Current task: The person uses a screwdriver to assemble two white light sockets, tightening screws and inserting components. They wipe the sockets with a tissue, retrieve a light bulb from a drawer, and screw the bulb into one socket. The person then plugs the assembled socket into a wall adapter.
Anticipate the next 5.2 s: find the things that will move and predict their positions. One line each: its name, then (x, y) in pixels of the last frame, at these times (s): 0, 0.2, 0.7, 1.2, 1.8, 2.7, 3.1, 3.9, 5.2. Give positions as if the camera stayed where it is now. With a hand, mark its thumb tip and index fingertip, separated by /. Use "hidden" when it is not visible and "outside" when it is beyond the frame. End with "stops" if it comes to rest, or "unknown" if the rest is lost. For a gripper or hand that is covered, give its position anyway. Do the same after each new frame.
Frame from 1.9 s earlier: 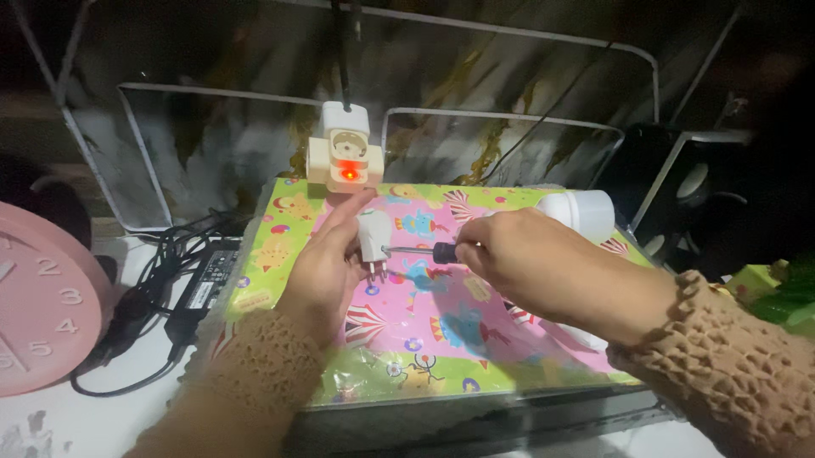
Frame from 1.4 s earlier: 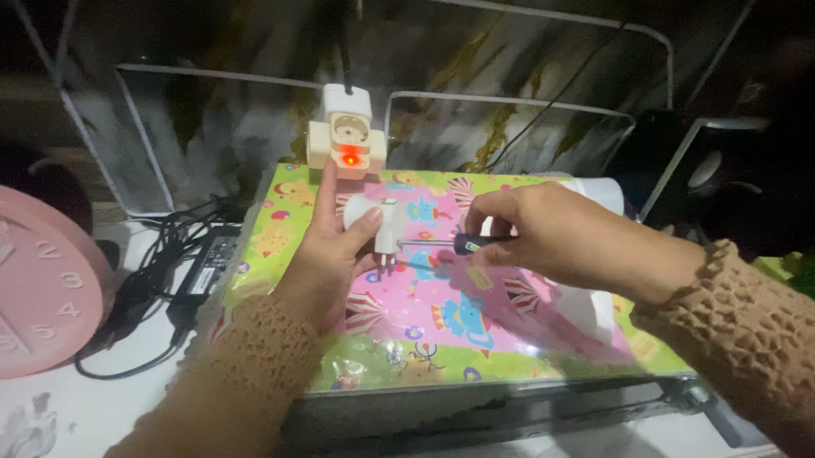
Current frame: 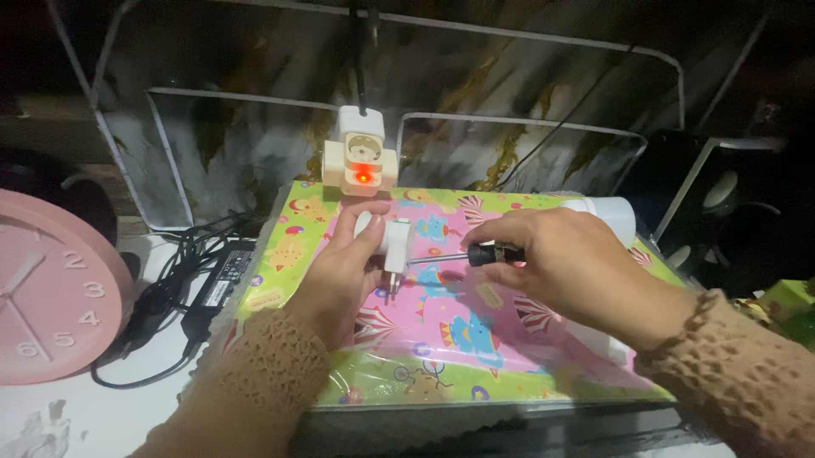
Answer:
black-handled screwdriver: (485, 254) (482, 260) (478, 260) (478, 251) (475, 264) (473, 270) (476, 273) (493, 267) (474, 272)
left hand: (375, 222)/(390, 208) (372, 219)/(391, 206) (364, 213)/(388, 209) (362, 215)/(386, 209) (365, 212)/(385, 204) (406, 266)/(384, 200) (414, 267)/(400, 205) (403, 261)/(407, 212) (399, 274)/(398, 245)
right hand: (481, 277)/(475, 242) (480, 273)/(475, 245) (473, 278)/(480, 261) (481, 270)/(476, 239) (465, 283)/(476, 273) (474, 274)/(496, 301) (477, 271)/(481, 296) (494, 242)/(488, 280) (455, 290)/(471, 281)

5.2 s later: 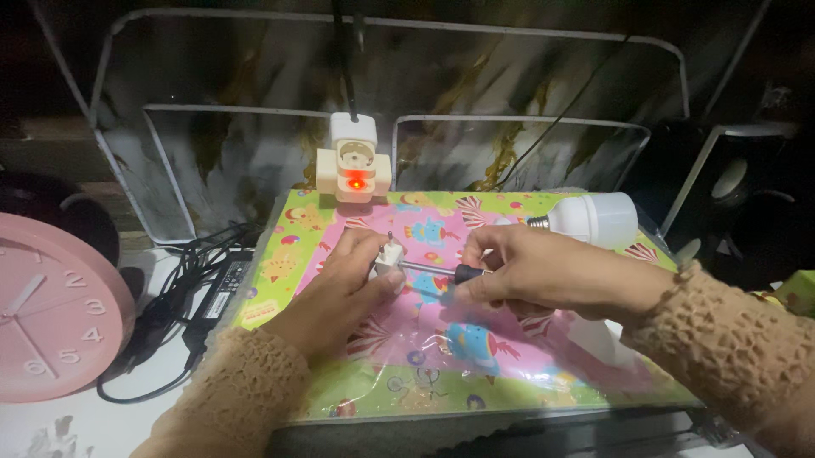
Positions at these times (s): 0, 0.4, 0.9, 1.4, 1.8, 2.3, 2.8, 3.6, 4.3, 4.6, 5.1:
black-handled screwdriver: (470, 274) (466, 268) (458, 271) (443, 267) (464, 269) (462, 269) (450, 267) (467, 274) (470, 268) (451, 276) (462, 266)
right hand: (450, 293)/(467, 282) (443, 284)/(464, 267) (455, 284)/(465, 282) (447, 270)/(468, 292) (448, 287)/(470, 272) (467, 286)/(486, 286) (453, 268)/(461, 290) (470, 265)/(473, 292) (454, 282)/(477, 275) (455, 275)/(470, 294) (448, 285)/(468, 275)

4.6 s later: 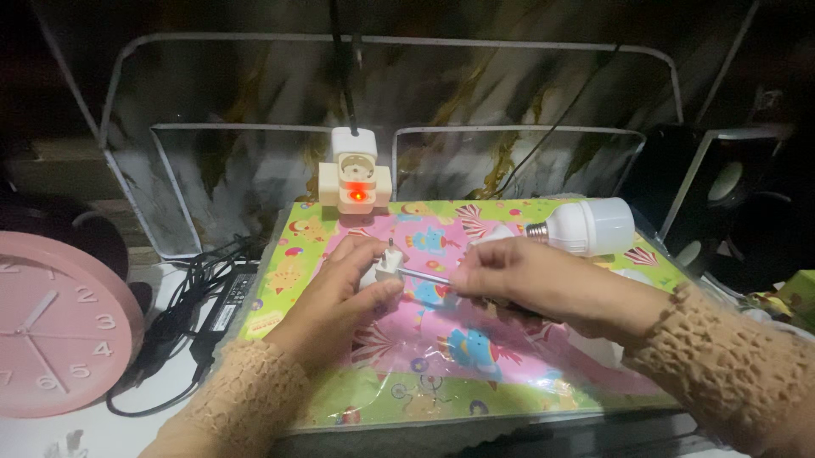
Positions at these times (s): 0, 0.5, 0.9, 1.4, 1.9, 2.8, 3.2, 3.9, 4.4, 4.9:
white plug-in light socket: (387, 266) (383, 262) (381, 260) (380, 257) (381, 258) (383, 265) (358, 231) (370, 250) (378, 246) (384, 243)
black-handled screwdriver: (453, 284) (464, 273) (463, 268) (456, 266) (450, 267) (467, 290) (492, 239) (466, 223) (465, 240) (476, 262)
left hand: (400, 286)/(404, 262) (393, 282)/(395, 261) (390, 280)/(398, 258) (390, 279)/(395, 252) (391, 275)/(399, 256) (392, 284)/(401, 257) (351, 242)/(358, 221) (353, 222)/(384, 229) (384, 253)/(402, 237) (400, 259)/(412, 240)
right hand: (457, 283)/(473, 301) (451, 293)/(470, 282) (450, 289)/(469, 282) (446, 280)/(473, 287) (444, 283)/(469, 274) (468, 273)/(453, 305) (486, 229)/(495, 259) (451, 239)/(449, 223) (469, 248)/(479, 259) (476, 253)/(488, 294)

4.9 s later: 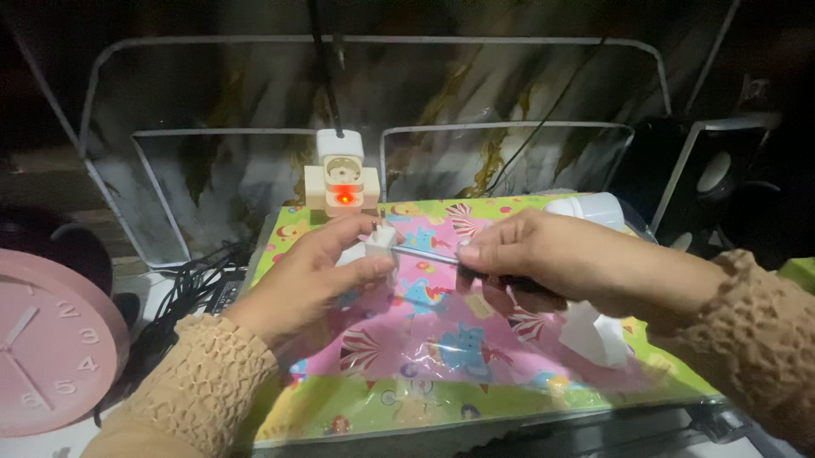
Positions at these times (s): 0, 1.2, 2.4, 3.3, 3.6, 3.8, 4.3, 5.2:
white plug-in light socket: (373, 247) (397, 247) (387, 253) (390, 253) (394, 248) (399, 243) (403, 230) (395, 239)
black-handled screwdriver: (466, 263) (496, 271) (489, 283) (484, 287) (496, 286) (499, 271) (486, 245) (494, 268)
left hand: (390, 262)/(402, 243) (412, 264)/(423, 244) (405, 273)/(412, 244) (404, 275)/(414, 256) (408, 267)/(421, 246) (413, 264)/(425, 251) (417, 247)/(417, 230) (411, 257)/(420, 237)
right hand: (466, 254)/(479, 295) (485, 291)/(484, 282) (480, 260)/(478, 309) (464, 264)/(455, 299) (483, 259)/(458, 293) (485, 294)/(487, 279) (480, 252)/(477, 254) (473, 242)/(472, 283)

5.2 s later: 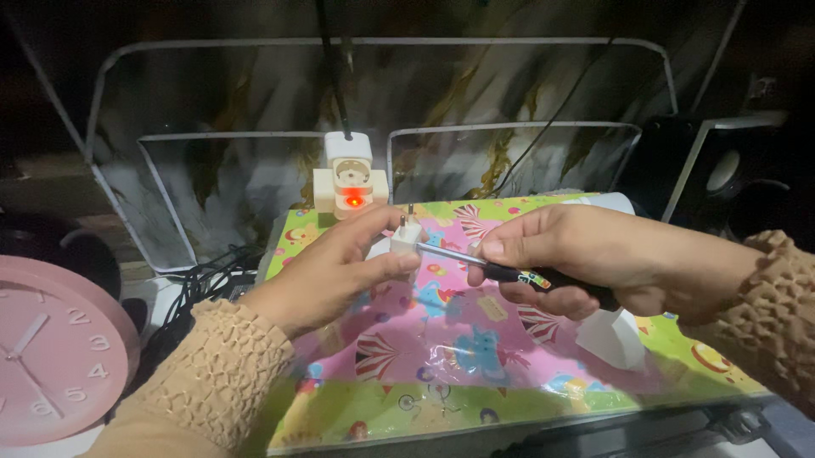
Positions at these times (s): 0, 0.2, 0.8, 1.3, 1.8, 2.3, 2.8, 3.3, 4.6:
white plug-in light socket: (400, 243) (400, 245) (424, 251) (425, 229) (445, 243) (455, 217) (448, 215) (466, 209) (454, 191)
black-handled screwdriver: (500, 271) (505, 274) (534, 278) (523, 214) (499, 215) (513, 207) (508, 195) (514, 192) (510, 186)
left hand: (416, 260)/(425, 241) (416, 265)/(425, 245) (436, 277)/(437, 250) (410, 223)/(421, 209) (414, 215)/(449, 231) (415, 210)/(431, 222) (428, 217)/(438, 198) (442, 212)/(441, 194) (474, 196)/(474, 194)
right hand: (479, 245)/(478, 286) (496, 252)/(484, 288) (535, 251)/(506, 293) (509, 230)/(485, 225) (473, 227)/(463, 220) (501, 209)/(478, 209) (474, 221)/(472, 197) (502, 204)/(474, 190) (467, 226)/(481, 159)

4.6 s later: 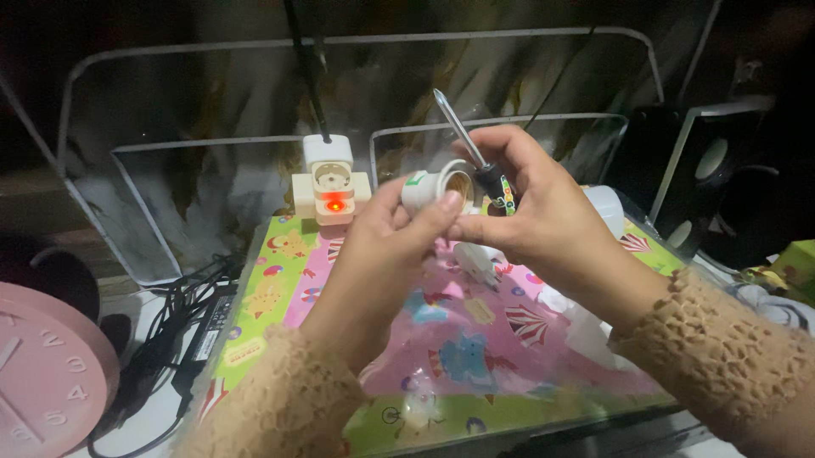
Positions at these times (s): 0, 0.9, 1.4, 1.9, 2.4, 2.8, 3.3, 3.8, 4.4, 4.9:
white plug-in light socket: (436, 190) (430, 176) (440, 177) (438, 182) (409, 188) (426, 202) (432, 207) (430, 211) (430, 220) (424, 243)
black-handled screwdriver: (492, 182) (509, 152) (489, 143) (491, 155) (518, 189) (491, 196) (489, 202) (491, 195) (482, 204) (467, 227)
left hand: (455, 194)/(457, 191) (399, 175)/(438, 179) (393, 153)/(460, 155) (399, 161)/(452, 164) (381, 167)/(412, 186) (406, 183)/(424, 200) (408, 191)/(430, 208) (411, 186)/(436, 212) (418, 196)/(436, 218) (413, 219)/(434, 241)
right hand: (451, 225)/(462, 155) (489, 186)/(483, 142) (453, 188)/(443, 137) (474, 187)/(461, 149) (515, 206)/(510, 189) (500, 210)/(491, 200) (498, 210)/(502, 218) (502, 205)/(512, 208) (492, 205)/(504, 218) (466, 239)/(460, 229)

